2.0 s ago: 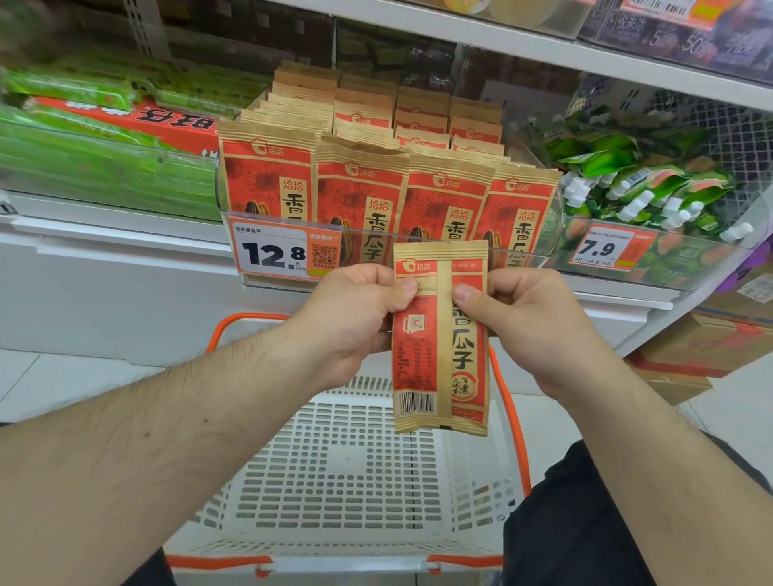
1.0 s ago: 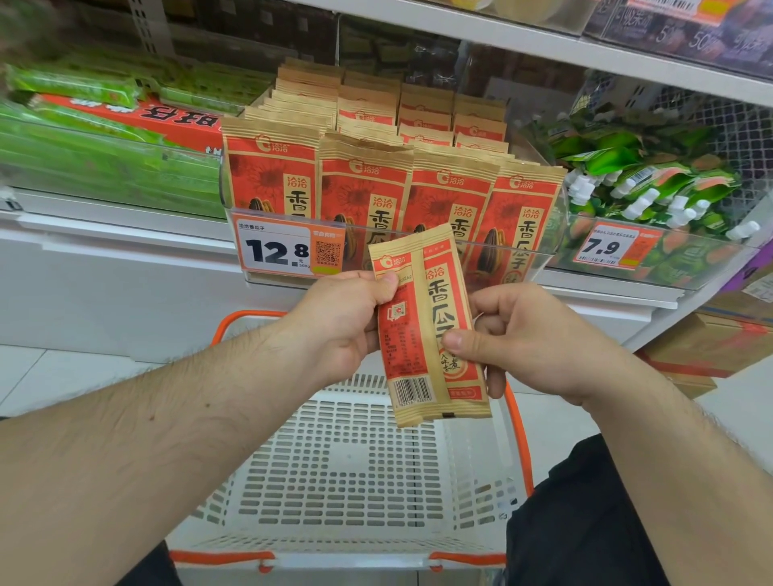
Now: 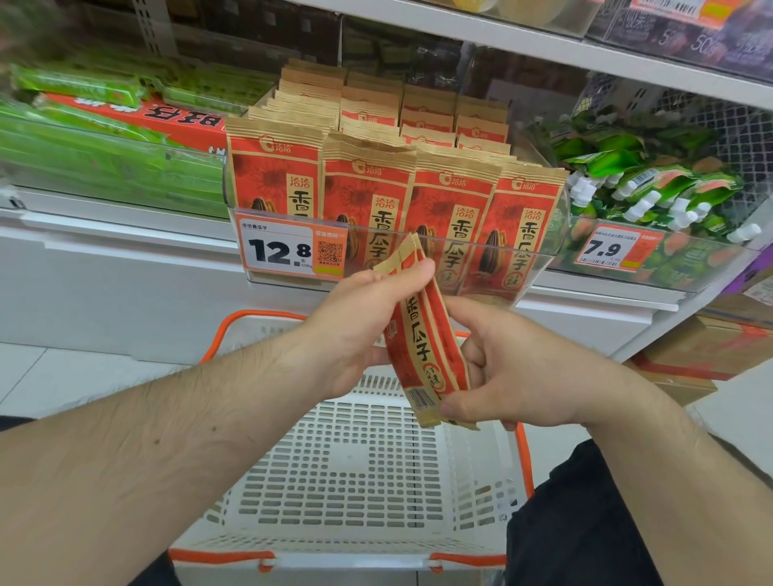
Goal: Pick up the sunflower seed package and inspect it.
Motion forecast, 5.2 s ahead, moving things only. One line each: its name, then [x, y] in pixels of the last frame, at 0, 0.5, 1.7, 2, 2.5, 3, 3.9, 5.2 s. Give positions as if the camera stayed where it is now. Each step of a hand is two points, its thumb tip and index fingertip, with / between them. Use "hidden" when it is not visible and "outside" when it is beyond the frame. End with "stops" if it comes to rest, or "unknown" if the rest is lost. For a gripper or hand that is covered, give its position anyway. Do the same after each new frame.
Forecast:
red and tan sunflower seed packet: [424, 335] [435, 365] [432, 338] [433, 340] [435, 343] [455, 329] [466, 353] [440, 351]
left hand: [435, 264]/[419, 287] [467, 326]/[436, 317] [429, 286]/[426, 298] [428, 286]/[427, 298] [445, 302]/[433, 303] [464, 346]/[442, 345] [478, 347]/[476, 337] [412, 311]/[447, 339]
right hand: [438, 412]/[404, 319] [456, 296]/[459, 334] [449, 418]/[398, 299] [452, 420]/[397, 295] [434, 356]/[422, 283] [460, 299]/[437, 282] [460, 269]/[456, 295] [478, 382]/[442, 344]

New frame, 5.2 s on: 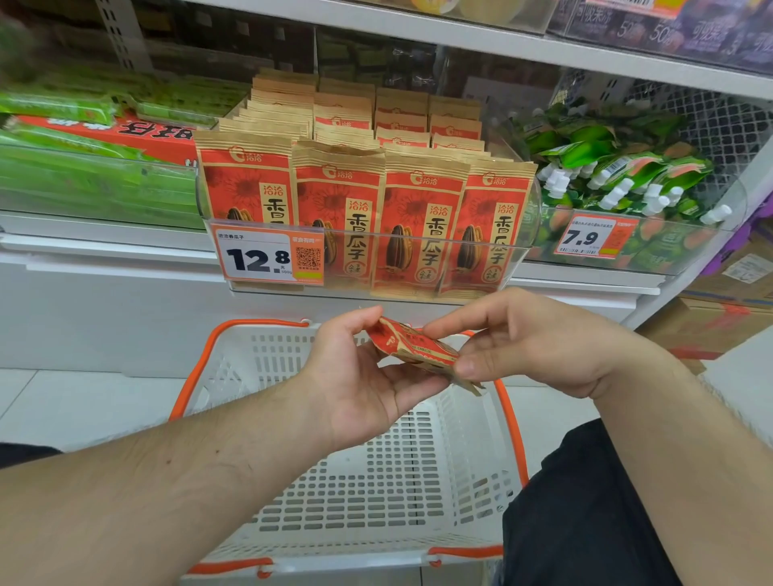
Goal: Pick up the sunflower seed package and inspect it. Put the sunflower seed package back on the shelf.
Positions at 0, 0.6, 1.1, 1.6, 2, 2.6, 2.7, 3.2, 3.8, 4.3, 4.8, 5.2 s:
red and tan sunflower seed packet: [418, 348] [428, 351] [466, 137] [396, 56] [343, 120] [331, 127] [329, 127] [329, 127] hidden hidden hidden hidden
red and tan sunflower seed packet: hidden hidden hidden hidden hidden hidden [330, 102] [401, 30] [448, 266] [424, 344] [421, 330] [417, 328]
left hand: [392, 310]/[429, 336] [409, 325]/[450, 329] [395, 146]/[405, 140] [359, 139]/[355, 151] [350, 162]/[353, 142] [328, 175]/[327, 167] [327, 178]/[326, 170] [327, 179]/[326, 176] [378, 195]/[394, 190] [399, 267]/[408, 283] [399, 258]/[414, 270] [392, 254]/[410, 264]
right hand: [456, 375]/[421, 341] [431, 334]/[428, 329] [505, 167]/[498, 160] [429, 71]/[424, 62] [360, 140]/[356, 128] [343, 122]/[351, 122] [329, 95]/[347, 110] outside/[450, 16] [471, 158]/[471, 153] [447, 250]/[447, 282] [442, 266]/[434, 297] [436, 280]/[439, 307]

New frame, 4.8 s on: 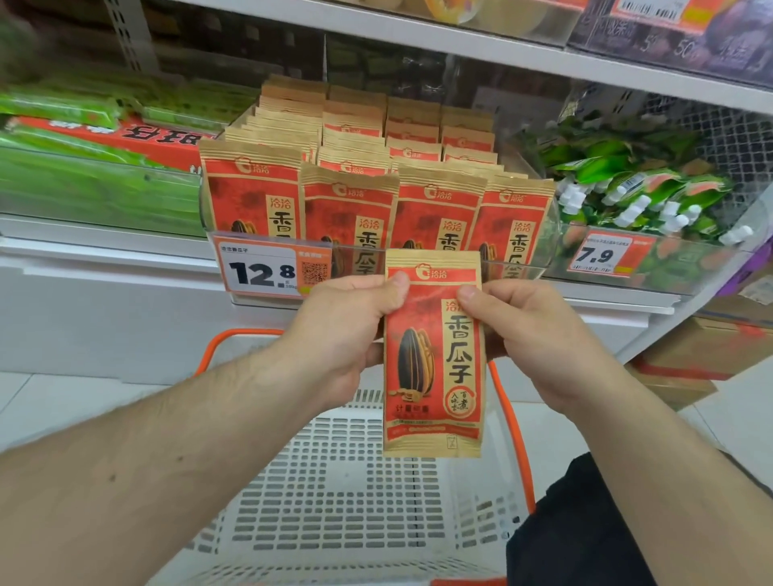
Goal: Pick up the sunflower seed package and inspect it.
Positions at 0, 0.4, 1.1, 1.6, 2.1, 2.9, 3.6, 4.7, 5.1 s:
red and tan sunflower seed packet: [432, 353] [427, 351] [421, 346] [417, 343] [422, 366] [431, 389] [426, 369] [437, 364] [447, 341]
left hand: [411, 277]/[427, 289] [404, 273]/[422, 283] [392, 272]/[407, 281] [382, 275]/[399, 281] [436, 311]/[433, 326] [442, 339]/[448, 345] [424, 310]/[432, 324] [417, 307]/[445, 307] [428, 300]/[423, 308]
right hand: [455, 286]/[446, 318] [449, 301]/[451, 329] [445, 347]/[443, 351] [441, 388]/[434, 338] [427, 413]/[428, 350] [452, 315]/[452, 358] [432, 399]/[452, 400] [415, 400]/[445, 333] [384, 391]/[500, 232]

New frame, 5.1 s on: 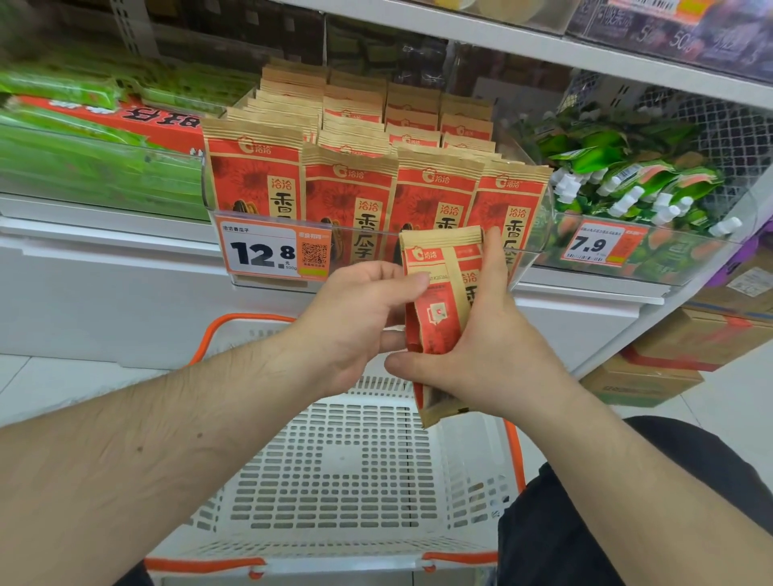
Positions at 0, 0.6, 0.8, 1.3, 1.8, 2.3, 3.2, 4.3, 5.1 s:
red and tan sunflower seed packet: [442, 320] [434, 333] [427, 329] [425, 327] [415, 319] [409, 324] [423, 354] [420, 343] [448, 329]
left hand: [425, 281]/[419, 288] [406, 286]/[399, 292] [398, 279]/[394, 288] [392, 278]/[390, 288] [380, 277]/[382, 284] [390, 265]/[379, 284] [427, 305]/[428, 300] [418, 293]/[421, 290] [456, 355]/[449, 354]
right hand: [381, 366]/[495, 215] [462, 271]/[443, 296] [446, 289]/[433, 314] [437, 314]/[430, 333] [436, 380]/[418, 331] [411, 399]/[380, 288] [436, 303]/[442, 343] [429, 390]/[399, 312] [463, 278]/[443, 335]

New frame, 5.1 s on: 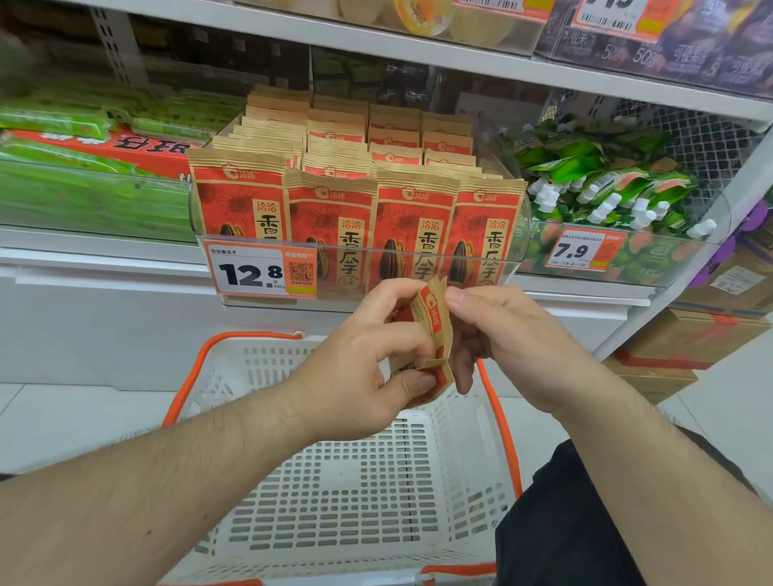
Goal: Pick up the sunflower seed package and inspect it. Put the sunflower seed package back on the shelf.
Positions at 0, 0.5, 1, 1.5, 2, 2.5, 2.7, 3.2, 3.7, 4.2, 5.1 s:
red and tan sunflower seed packet: [431, 341] [415, 360] [409, 368] [403, 360] [408, 362] [428, 370] [432, 320] [441, 100] [349, 118] [333, 168] hidden
left hand: [439, 366]/[432, 365] [398, 314]/[400, 320] [398, 356]/[428, 357] [384, 354]/[416, 356] [384, 354]/[414, 356] [409, 360]/[419, 351] [404, 304]/[404, 311] [316, 163]/[315, 129] [317, 188]/[323, 179] [323, 197]/[327, 164] [307, 240]/[324, 225]
right hand: [442, 291]/[427, 346] [416, 387]/[425, 364] [399, 370]/[406, 352] [412, 381]/[425, 362] [454, 371]/[436, 363] [433, 330]/[439, 325] [461, 287]/[454, 296] [487, 123]/[474, 116] [371, 103]/[368, 105] [342, 176]/[350, 175] [494, 23]/[484, 48]

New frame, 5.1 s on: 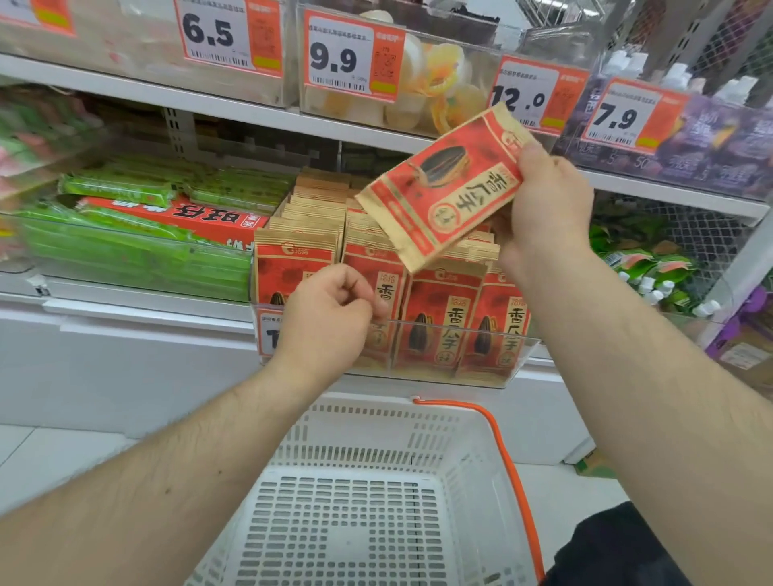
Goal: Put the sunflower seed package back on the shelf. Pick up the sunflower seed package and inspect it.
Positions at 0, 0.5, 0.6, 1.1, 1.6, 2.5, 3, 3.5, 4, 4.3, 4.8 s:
red and tan sunflower seed packet: [449, 186] [433, 378] [438, 401] [439, 421] [431, 410] [417, 399] [422, 397] [429, 418] [434, 445] [439, 443] [434, 426]
left hand: [350, 312]/[371, 303] [419, 318]/[431, 330] [422, 341]/[430, 340] [423, 346]/[425, 353] [413, 337]/[409, 338] [392, 332]/[392, 331] [388, 337]/[397, 339] [440, 361]/[421, 366] [460, 385]/[442, 394] [447, 377]/[448, 377] [439, 365]/[443, 369]
right hand: [522, 146]/[513, 165] [446, 290]/[447, 306] [447, 313]/[448, 327] [463, 335]/[460, 362] [449, 355]/[444, 385] [445, 419]/[439, 411] [449, 452]/[430, 385] [421, 465]/[408, 388] [455, 368]/[450, 393] [444, 376]/[445, 390] [439, 422]/[427, 379]

